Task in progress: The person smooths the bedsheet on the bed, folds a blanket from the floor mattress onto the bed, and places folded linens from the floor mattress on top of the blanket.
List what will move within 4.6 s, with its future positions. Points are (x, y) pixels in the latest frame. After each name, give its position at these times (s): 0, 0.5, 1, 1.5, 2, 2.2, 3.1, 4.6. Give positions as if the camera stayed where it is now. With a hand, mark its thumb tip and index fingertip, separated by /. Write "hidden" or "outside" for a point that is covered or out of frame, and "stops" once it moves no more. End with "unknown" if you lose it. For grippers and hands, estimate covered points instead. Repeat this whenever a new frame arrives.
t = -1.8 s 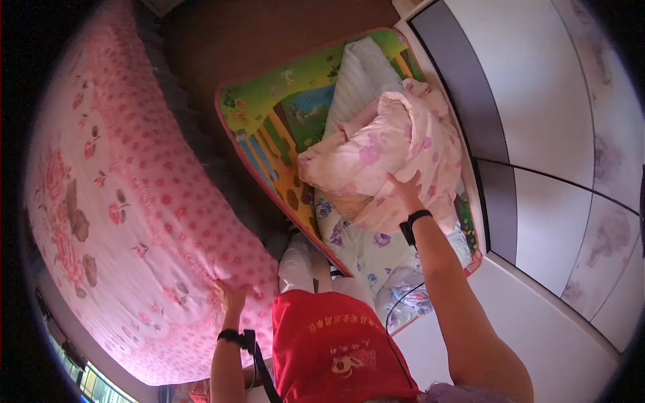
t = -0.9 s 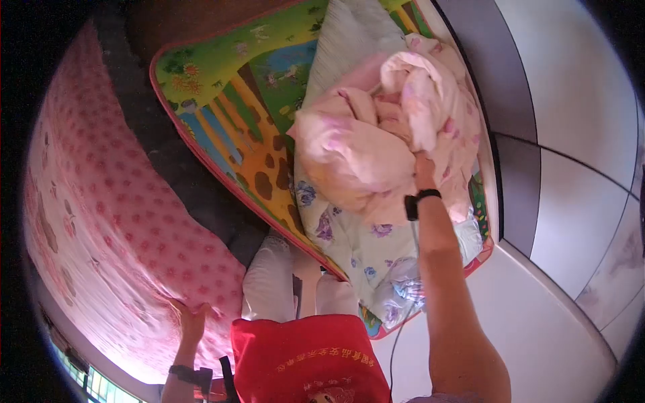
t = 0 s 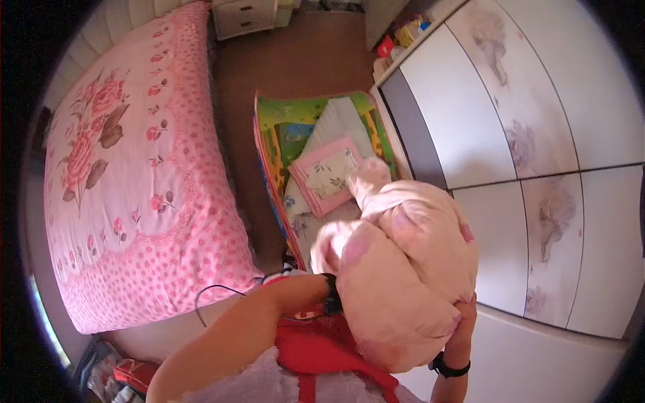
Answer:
pale pink flowered blanket: (403, 262) (438, 64) (74, 109) (101, 211) (101, 211) (101, 211) (93, 202) (96, 258)
left hand: (362, 255)/(367, 265) (310, 185)/(334, 167) (58, 294)/(61, 278) outside outside (125, 396)/(126, 392) (102, 378)/(103, 377) (76, 286)/(79, 285)
right hand: (455, 307)/(458, 288) outside unknown

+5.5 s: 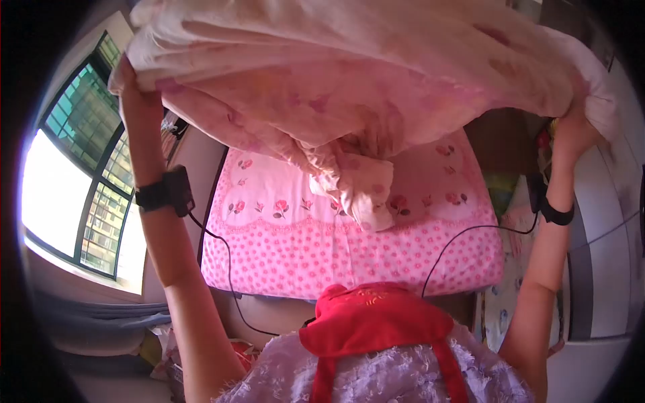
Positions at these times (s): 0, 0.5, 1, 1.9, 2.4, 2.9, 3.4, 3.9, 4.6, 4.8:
pale pink flowered blanket: (353, 86) (352, 217) (343, 225) (341, 215) (339, 212) (346, 207) (346, 213) (359, 229) (384, 217) (393, 205)
left hand: (128, 63)/(137, 49) (251, 276)/(254, 283) (269, 285)/(274, 286) (351, 296)/(356, 290) (329, 251)/(335, 247) (312, 221)/(318, 214) (274, 257)/(303, 263) (288, 276)/(298, 275) (256, 276)/(252, 269) (275, 271)/(272, 268)
right hand: (574, 80)/(575, 74) (418, 284)/(415, 282) (418, 308)/(416, 305) (351, 263)/(366, 237) (356, 235)/(351, 246) (364, 236)/(369, 226) (310, 273)/(307, 266) (359, 278)/(354, 276) (449, 259)/(442, 260) (444, 243)/(443, 241)

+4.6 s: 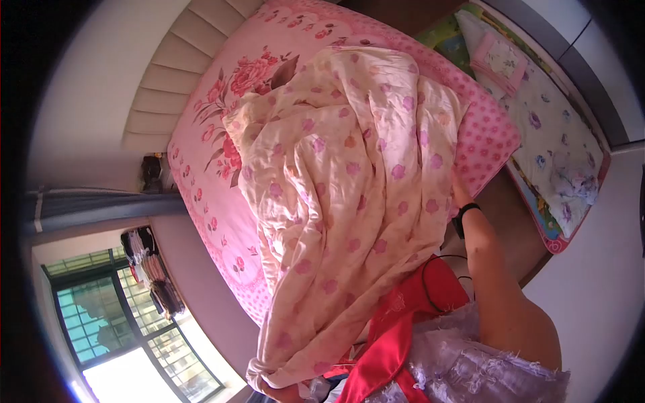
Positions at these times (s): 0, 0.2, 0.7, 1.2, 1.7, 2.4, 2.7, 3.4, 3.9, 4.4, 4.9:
pale pink flowered blanket: (343, 201) (342, 179) (325, 170) (256, 219) outside (346, 307) (270, 273) outside outside (353, 375) (281, 232)
left hand: (274, 373)/(268, 368) (288, 349)/(284, 346) (301, 323)/(304, 319) (146, 387)/(131, 386) outside (298, 392)/(290, 389) (174, 349)/(162, 347) unknown
right hand: (453, 169)/(445, 170) (434, 156)/(431, 152) (363, 149)/(363, 151) unknown

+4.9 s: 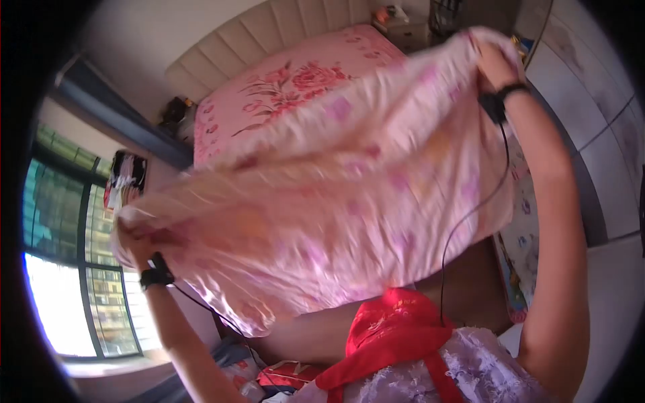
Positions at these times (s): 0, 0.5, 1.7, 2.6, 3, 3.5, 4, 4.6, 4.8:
pale pink flowered blanket: (333, 201) (340, 179) (361, 178) (388, 160) (386, 154) (440, 185) (376, 220) (333, 226) (333, 226)
left hand: (140, 233)/(117, 219) (157, 257)/(151, 257) (302, 282)/(306, 283) (441, 248)/(442, 250) (415, 203)/(406, 209) (458, 236)/(452, 242) (397, 284)/(397, 283) outside outside
right hand: (475, 49)/(474, 44) (488, 74)/(485, 73) (499, 239)/(496, 241) (477, 169)/(473, 170) (497, 112)/(493, 102) (546, 195)/(544, 195) (512, 219)/(512, 220) (380, 298)/(381, 297) (350, 290)/(352, 291)

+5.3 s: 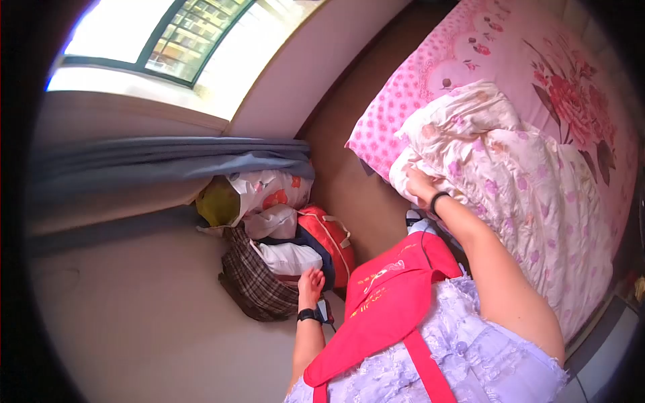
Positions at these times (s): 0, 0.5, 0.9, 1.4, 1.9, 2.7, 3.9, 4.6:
pale pink flowered blanket: (509, 186) (503, 184) (521, 135) (538, 190) (537, 201) (487, 140) (487, 158) (480, 151)
left hand: (312, 269)/(315, 269) (308, 173)/(311, 175) (346, 111)/(350, 116) (481, 150)/(487, 171) (516, 123)/(521, 127) (393, 57)/(395, 59) (454, 57)/(455, 61) (428, 37)/(432, 40)
right hand: (411, 181)/(409, 176) (405, 175)/(405, 172) (461, 102)/(474, 109) (455, 206)/(478, 214) (442, 205)/(450, 197) (345, 146)/(353, 146) (373, 167)/(373, 171) (345, 143)/(352, 155)

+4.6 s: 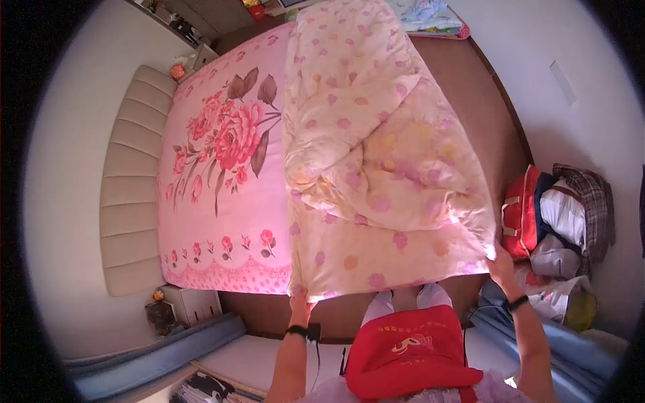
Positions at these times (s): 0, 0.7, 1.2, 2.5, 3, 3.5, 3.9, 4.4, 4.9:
pale pink flowered blanket: (378, 161) (379, 168) (372, 160) (365, 191) (364, 187) (347, 187) (351, 181) (366, 182) (396, 194)
left hand: (308, 290)/(306, 285) (329, 207)/(332, 205) (238, 174)/(242, 163) (269, 309)/(261, 301) (286, 263)/(291, 268) (365, 319)/(374, 302) (309, 294)/(303, 295) (315, 283)/(319, 282) (310, 289)/(310, 282)
right hand: (490, 257)/(493, 242) (424, 235)/(418, 215) (458, 234)/(454, 219) (473, 268)/(470, 259) (470, 272)/(468, 269) (420, 235)/(407, 244) (443, 230)/(434, 243) (394, 237)/(396, 221) (489, 233)/(495, 227)

